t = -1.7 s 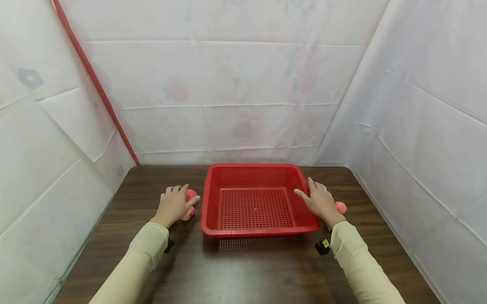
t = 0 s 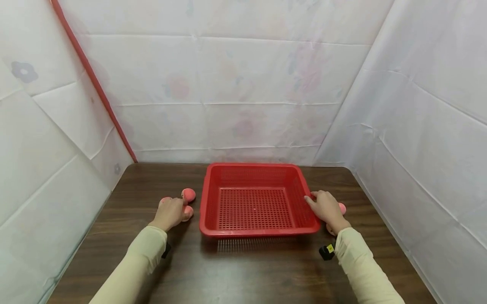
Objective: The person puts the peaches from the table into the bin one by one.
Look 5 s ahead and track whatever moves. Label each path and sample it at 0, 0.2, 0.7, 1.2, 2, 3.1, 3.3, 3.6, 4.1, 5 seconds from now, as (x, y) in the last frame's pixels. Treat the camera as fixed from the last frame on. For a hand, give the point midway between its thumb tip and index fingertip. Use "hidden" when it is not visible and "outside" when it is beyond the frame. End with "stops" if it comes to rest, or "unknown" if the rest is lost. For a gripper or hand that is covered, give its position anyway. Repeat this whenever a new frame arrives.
pink peach: (186, 213) (187, 213) (189, 213) (191, 208) (190, 194) (198, 176) (202, 175) (208, 173) (216, 168) (230, 173)
left hand: (178, 213) (179, 213) (180, 214) (183, 209) (183, 192) (192, 173) (197, 171) (203, 170) (211, 166) (224, 169)

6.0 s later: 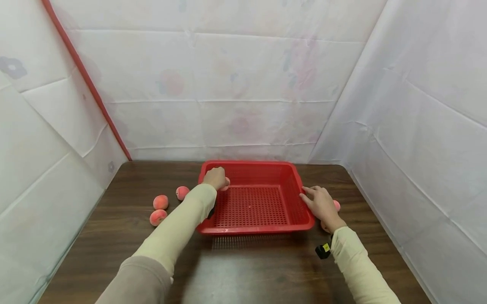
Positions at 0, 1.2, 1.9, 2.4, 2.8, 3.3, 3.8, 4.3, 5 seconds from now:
left hand: (217, 183) (217, 181) (219, 181) (220, 181) (220, 180) (219, 174) (210, 163) (197, 161) (180, 172)

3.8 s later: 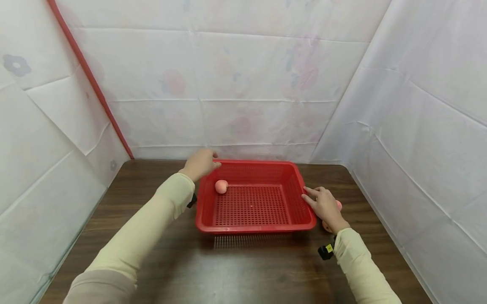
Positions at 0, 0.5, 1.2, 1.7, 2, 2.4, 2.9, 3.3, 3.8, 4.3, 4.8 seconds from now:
pink peach: (185, 192) (185, 192) (185, 192) (185, 192) (187, 192) (186, 193) (186, 193) (186, 191) (185, 186) (185, 176) (191, 165)
left hand: (212, 162) (199, 161) (182, 171) (181, 185) (179, 191) (178, 191) (179, 191) (179, 190) (177, 183) (178, 173) (185, 167)

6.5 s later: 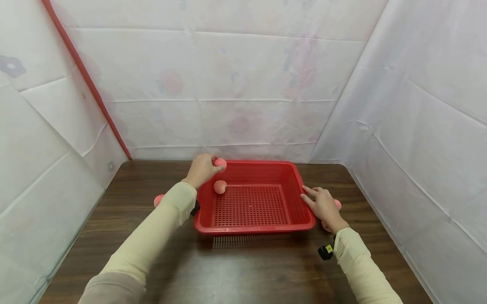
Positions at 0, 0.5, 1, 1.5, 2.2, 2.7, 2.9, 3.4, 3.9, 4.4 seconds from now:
pink peach: (220, 165) (227, 168) (232, 173) (233, 182) (233, 186) stops
left hand: (214, 164) (222, 166) (228, 171) (229, 179) (228, 183) (228, 184) (228, 185) (227, 185) (227, 181) (224, 175)

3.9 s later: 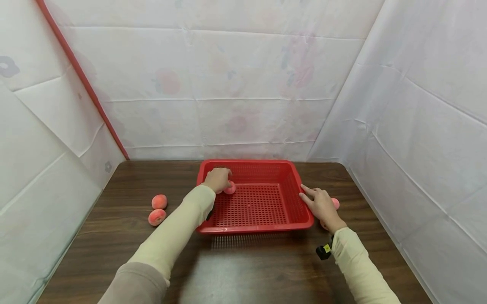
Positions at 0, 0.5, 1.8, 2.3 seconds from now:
left hand: (225, 180) (222, 175) (196, 164) (181, 170)

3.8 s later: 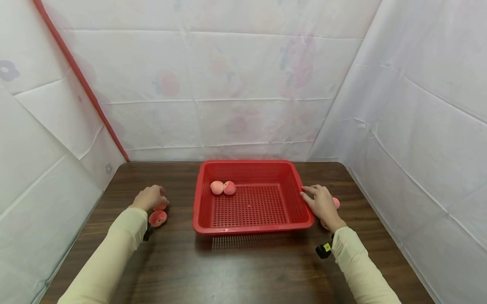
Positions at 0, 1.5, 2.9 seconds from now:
pink peach: (161, 203) (162, 193) (182, 171)
left hand: (157, 199) (158, 193) (176, 168)

